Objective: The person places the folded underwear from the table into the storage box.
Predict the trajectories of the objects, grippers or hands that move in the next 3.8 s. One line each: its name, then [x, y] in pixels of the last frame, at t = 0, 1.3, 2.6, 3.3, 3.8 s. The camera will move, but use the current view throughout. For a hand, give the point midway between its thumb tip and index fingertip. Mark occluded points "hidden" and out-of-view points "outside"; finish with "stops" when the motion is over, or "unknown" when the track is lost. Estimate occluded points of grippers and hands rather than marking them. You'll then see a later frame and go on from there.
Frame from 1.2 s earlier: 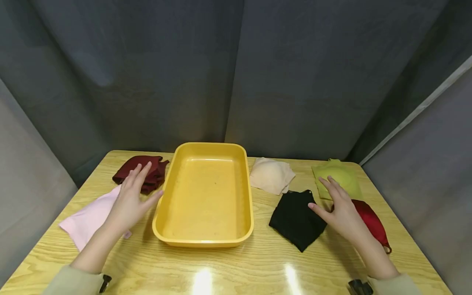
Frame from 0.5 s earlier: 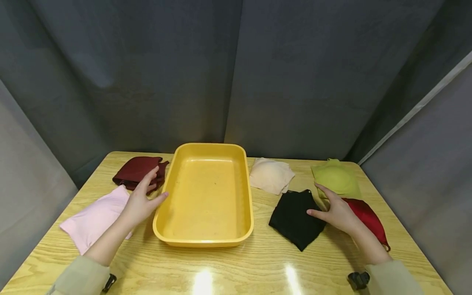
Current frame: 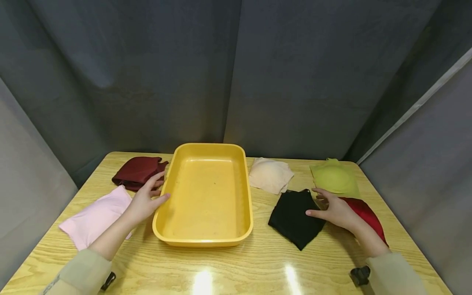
folded black bra: [296, 218] [293, 220] [296, 216] [300, 212] [297, 207]
right hand: [314, 198] [303, 201] [309, 198] [310, 193] [309, 186]

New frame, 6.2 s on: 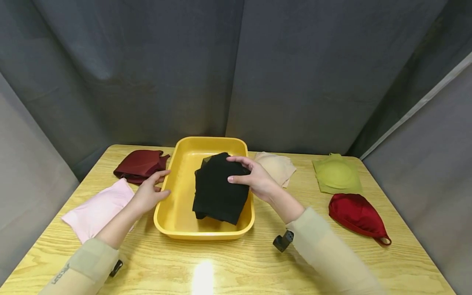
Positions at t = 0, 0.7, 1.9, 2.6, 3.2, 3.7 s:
folded black bra: [221, 188] [211, 201] [204, 210] stops
right hand: [235, 169] [220, 185] [216, 198] [223, 184] [231, 173] [241, 168]

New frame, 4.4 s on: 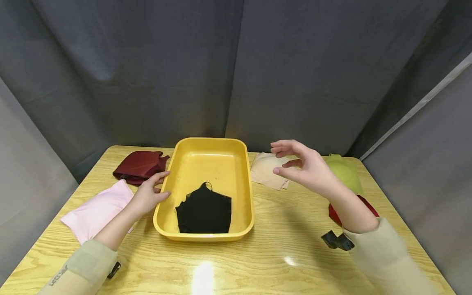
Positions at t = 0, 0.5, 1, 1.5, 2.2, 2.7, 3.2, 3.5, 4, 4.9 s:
right hand: [279, 158] [310, 157] [344, 156] [366, 162] [372, 177] [370, 187] [366, 198] [366, 202] stops

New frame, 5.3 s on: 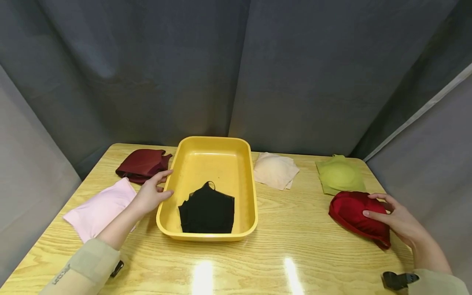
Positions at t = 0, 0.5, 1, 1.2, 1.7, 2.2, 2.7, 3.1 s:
folded shiny red bra: [359, 216] [359, 211] [360, 203] [358, 197] [353, 186] [341, 176] [326, 163] [311, 153]
right hand: [368, 202] [368, 198] [368, 190] [368, 184] [364, 174] [353, 164] [339, 152] [326, 142]

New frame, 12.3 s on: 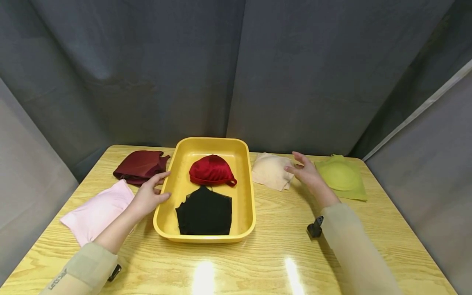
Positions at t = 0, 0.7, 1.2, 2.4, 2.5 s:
right hand: [295, 159] [289, 160] [282, 162] stops

